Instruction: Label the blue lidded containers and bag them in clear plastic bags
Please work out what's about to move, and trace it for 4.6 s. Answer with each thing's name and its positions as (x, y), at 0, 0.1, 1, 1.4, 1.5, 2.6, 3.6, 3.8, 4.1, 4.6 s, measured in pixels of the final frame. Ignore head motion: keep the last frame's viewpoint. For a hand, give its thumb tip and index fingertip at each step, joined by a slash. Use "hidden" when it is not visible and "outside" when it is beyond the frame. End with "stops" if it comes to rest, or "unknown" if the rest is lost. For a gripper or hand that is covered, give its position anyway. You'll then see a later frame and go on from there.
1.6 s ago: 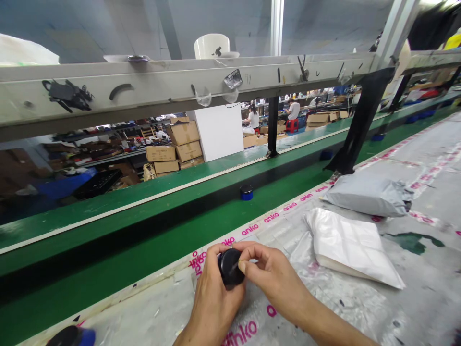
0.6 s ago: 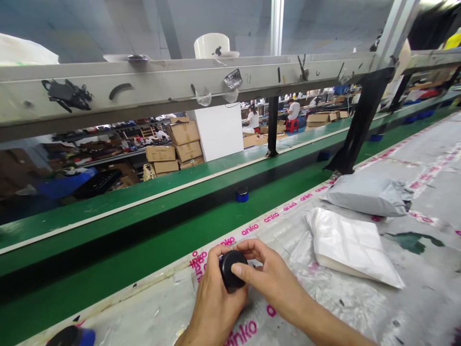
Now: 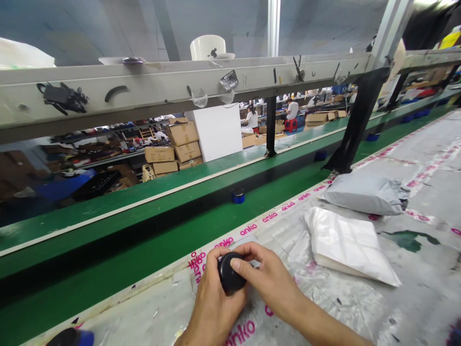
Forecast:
blue container with black lid: (231, 272) (232, 273) (147, 340) (103, 340) (105, 337) (100, 340) stops
blue container with black lid: (238, 196) (238, 196) (238, 196) (238, 196) (237, 198) (214, 284) (216, 295) stops
left hand: (244, 275)/(229, 254) (244, 278)/(230, 253) outside/(147, 318) outside/(102, 319) outside/(99, 317) (196, 335)/(193, 276) outside outside outside outside
right hand: (234, 259)/(232, 259) (238, 251)/(234, 260) (219, 271)/(212, 254) (226, 205)/(230, 191) (225, 205)/(229, 194) (210, 315)/(203, 275) outside outside outside outside

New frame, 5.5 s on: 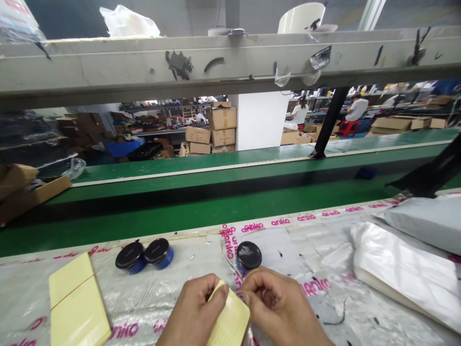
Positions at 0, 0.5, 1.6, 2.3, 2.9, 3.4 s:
left hand: (230, 283)/(221, 309) (251, 283)/(243, 245) (247, 267)/(249, 243) (247, 267)/(247, 243) (248, 268)/(247, 240) unknown
right hand: (251, 295)/(247, 301) (267, 249)/(265, 258) (259, 256)/(261, 263) (260, 252)/(257, 258) (255, 246)/(256, 248) (261, 239)/(259, 245)

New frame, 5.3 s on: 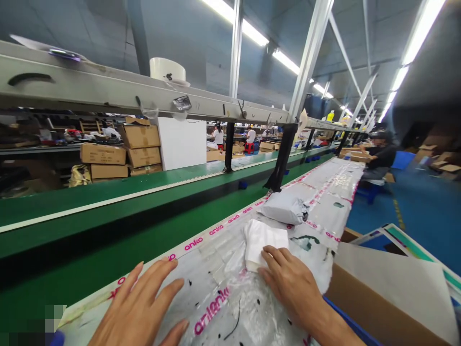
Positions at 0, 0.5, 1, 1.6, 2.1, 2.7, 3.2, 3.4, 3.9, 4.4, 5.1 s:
small clear plastic bag: hidden (265, 249) (265, 261) (227, 277) (175, 288) (136, 287) (33, 287) (19, 305) (14, 334) outside (40, 336)
right hand: (265, 263)/(260, 258) (268, 252)/(269, 256) (274, 240)/(275, 250) (227, 252)/(230, 259) (172, 263)/(187, 264) (165, 287)/(149, 298) (64, 312)/(49, 316) (55, 315)/(43, 324) (58, 337)/outside outside outside

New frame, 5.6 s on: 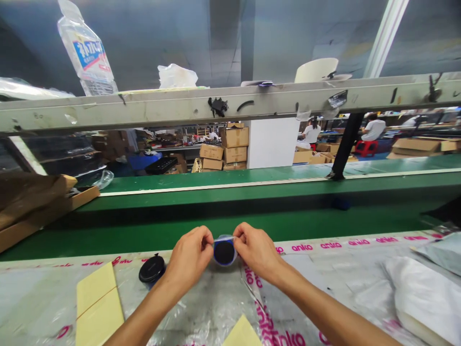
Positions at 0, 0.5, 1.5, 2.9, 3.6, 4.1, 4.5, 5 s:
blue container with black lid: (224, 251) (230, 254) (226, 255) hidden hidden (236, 258) stops
small clear plastic bag: (224, 250) (229, 257) (226, 253) hidden hidden (243, 260) stops
small clear plastic bag: hidden hidden hidden hidden (450, 308) (450, 306) (276, 299) (203, 266)
left hand: (205, 247)/(210, 247) (210, 251)/(213, 248) (227, 238)/(227, 244) unknown
right hand: (239, 239)/(235, 240) (248, 243)/(242, 243) (230, 274)/(228, 265) (415, 308)/(401, 293) outside (439, 283)/(444, 308) (267, 276)/(273, 287) (220, 253)/(219, 252)

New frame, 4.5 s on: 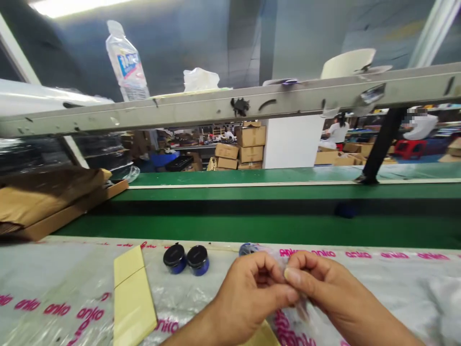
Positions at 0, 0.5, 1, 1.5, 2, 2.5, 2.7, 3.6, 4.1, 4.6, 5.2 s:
blue container with black lid: (198, 259) (198, 259) (198, 259) (198, 259) (198, 259) (198, 259) (198, 259) (198, 259) (198, 259) (198, 259) (205, 250)
small clear plastic bag: (294, 293) (221, 256) (207, 230) (208, 227) (204, 223) (192, 226) (189, 225) (192, 243) (192, 252) (195, 258) (202, 251)
left hand: (309, 294)/(283, 284) (201, 249)/(194, 251) (193, 236)/(199, 229) (195, 231)/(197, 229) (189, 238)/(200, 231) (191, 239)/(195, 240) (188, 243)/(194, 244) (184, 269)/(191, 262) (180, 276)/(187, 275) (187, 270)/(194, 271) (197, 263)/(200, 267)
right hand: (285, 270)/(291, 283) (237, 246)/(237, 245) (225, 248)/(215, 248) (226, 247)/(218, 246) (220, 247)/(205, 227) (213, 241)/(205, 235) (208, 240)/(206, 241) (215, 250)/(210, 249) (214, 262)/(214, 269) (216, 267)/(213, 270) (224, 256)/(218, 257)

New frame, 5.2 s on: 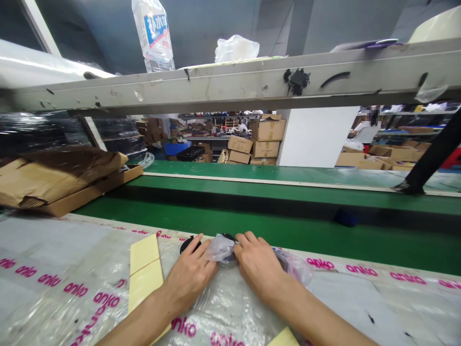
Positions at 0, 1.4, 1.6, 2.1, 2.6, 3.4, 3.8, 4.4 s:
blue container with black lid: (225, 249) (224, 247) (228, 248) (226, 245) (233, 252) (228, 253) (234, 251) (238, 260)
small clear plastic bag: (220, 249) (225, 238) (224, 236) (225, 245) (231, 255) (226, 259) (224, 262) (229, 270)
left hand: (215, 262)/(218, 266) (229, 259)/(219, 250) (229, 252)/(216, 252) (223, 229)/(212, 256) (219, 246)/(227, 246) (214, 249)/(223, 244) (211, 250)/(218, 248) (222, 254)/(228, 257)
right hand: (244, 257)/(237, 257) (232, 260)/(238, 256) (229, 260)/(237, 255) (232, 254)/(241, 262) (246, 249)/(249, 259) (232, 252)/(239, 236) (238, 257)/(234, 245) (246, 269)/(233, 244)

